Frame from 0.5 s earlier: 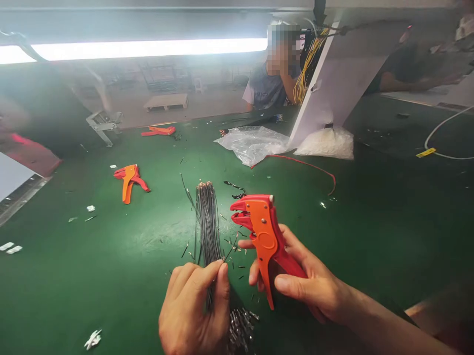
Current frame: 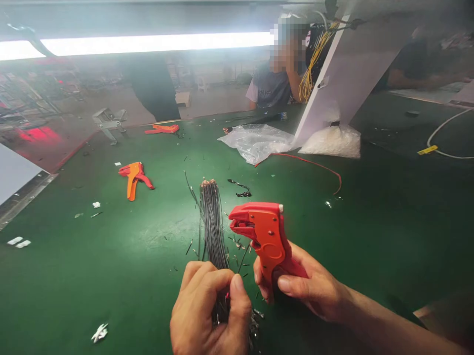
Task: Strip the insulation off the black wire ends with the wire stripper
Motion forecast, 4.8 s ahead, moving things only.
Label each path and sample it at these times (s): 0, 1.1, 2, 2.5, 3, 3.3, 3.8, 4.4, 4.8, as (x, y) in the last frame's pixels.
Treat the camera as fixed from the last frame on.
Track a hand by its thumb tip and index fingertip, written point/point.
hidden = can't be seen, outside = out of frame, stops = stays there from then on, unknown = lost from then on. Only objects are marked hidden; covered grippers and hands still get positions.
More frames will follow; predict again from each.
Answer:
red and orange wire stripper: (270, 245) (268, 241) (269, 254) (279, 241) (263, 258) (262, 254) (258, 259) (258, 258) (265, 250)
thin black wire: (241, 264) (229, 250) (234, 246) (231, 255) (238, 262) (243, 267) (243, 263) (243, 258) (242, 256)
left hand: (231, 277)/(240, 295) (225, 260)/(232, 271) (229, 259)/(232, 265) (224, 267)/(233, 287) unknown
right hand: (281, 287)/(258, 256) (263, 270)/(249, 273) (270, 328)/(259, 321) (292, 290)/(260, 267) (287, 319)/(247, 290) (283, 308)/(245, 286) (274, 306)/(262, 314) (267, 288)/(260, 301) (273, 278)/(256, 284)

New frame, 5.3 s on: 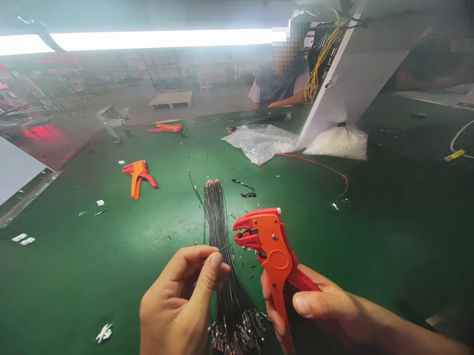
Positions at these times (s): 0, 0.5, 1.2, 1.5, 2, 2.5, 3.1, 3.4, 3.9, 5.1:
red and orange wire stripper: (277, 262) (281, 281) (277, 291) (279, 293) (280, 287) (280, 289) (278, 287) (280, 290) (280, 290) (278, 295)
thin black wire: (224, 248) (228, 261) (225, 272) (225, 277) (226, 276) (226, 273) (225, 274) (226, 279) stops
left hand: (222, 256)/(218, 260) (227, 258)/(226, 271) (226, 268)/(218, 291) (226, 274)/(215, 297) (229, 276)/(225, 288) (229, 269)/(224, 297) (228, 269)/(225, 292) (228, 281)/(225, 293) (227, 277)/(226, 291) (222, 278)/(225, 292)
right hand: (296, 307)/(269, 302) (305, 342)/(281, 340) outside/(285, 352) outside/(290, 349) (310, 343)/(300, 342) (318, 353)/(292, 350) (314, 351)/(284, 344) (317, 351)/(286, 345) outside/(296, 346) outside/(289, 351)

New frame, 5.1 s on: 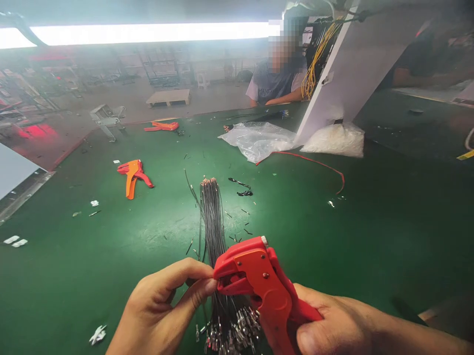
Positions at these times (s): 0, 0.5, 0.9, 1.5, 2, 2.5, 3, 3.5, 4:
red and orange wire stripper: (271, 294) (273, 294) (277, 298) (279, 299) (277, 301) (273, 295) (271, 294) (274, 296) (277, 292)
left hand: (214, 278)/(218, 292) (210, 282)/(217, 293) (212, 285)/(219, 304) (218, 286)/(219, 309) (216, 284)/(216, 324) (214, 277)/(210, 317) (214, 275)/(213, 302) stops
right hand: outside/(282, 350) outside/(286, 352) outside/(291, 349) outside/(295, 352) outside/(279, 352) outside/(269, 348) outside/(276, 349) outside/(278, 350) (301, 349)/(295, 349)

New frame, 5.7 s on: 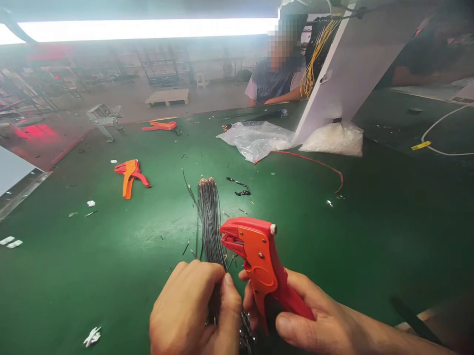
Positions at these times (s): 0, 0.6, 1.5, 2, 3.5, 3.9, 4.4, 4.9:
red and orange wire stripper: (267, 278) (260, 276) (263, 267) (275, 250) (272, 248) (269, 249) (268, 252) (258, 277)
thin black wire: (230, 265) (234, 266) (241, 267) hidden hidden hidden hidden hidden
left hand: (222, 278)/(226, 299) (237, 282)/(243, 304) (234, 275)/(243, 282) (210, 260)/(210, 260) (206, 260)/(203, 276) (212, 255)/(201, 273) (205, 252)/(199, 271) (214, 255)/(206, 265)
right hand: (276, 333)/(251, 310) (263, 330)/(236, 297) (278, 312)/(260, 325) (277, 274)/(259, 263) (271, 272)/(254, 261) (269, 272)/(253, 263) (273, 278)/(256, 267) (285, 336)/(233, 298)

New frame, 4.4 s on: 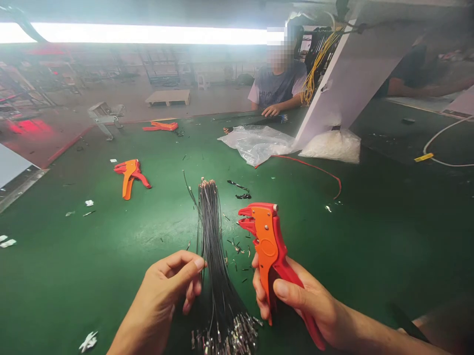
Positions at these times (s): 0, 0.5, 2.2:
red and orange wire stripper: (270, 256) (262, 281) (327, 263)
thin black wire: (204, 260) (210, 264) (292, 289)
left hand: (208, 256)/(201, 275) (218, 258)/(209, 268) (209, 254)/(216, 243)
right hand: (276, 283)/(258, 272) (289, 342)/(236, 303) (364, 308)/(278, 307)

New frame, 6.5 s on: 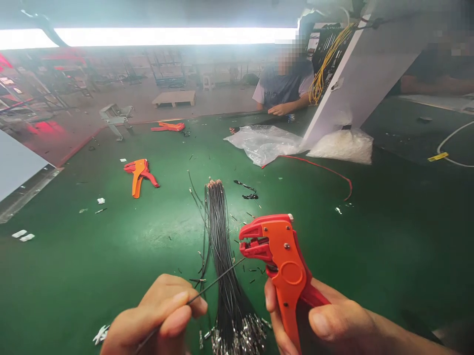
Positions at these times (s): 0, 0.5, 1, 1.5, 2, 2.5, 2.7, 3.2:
red and orange wire stripper: (289, 274) (290, 294) (292, 296) (295, 297) (294, 298) (286, 294) (285, 291) (281, 287)
right hand: (317, 325)/(270, 309) outside unknown

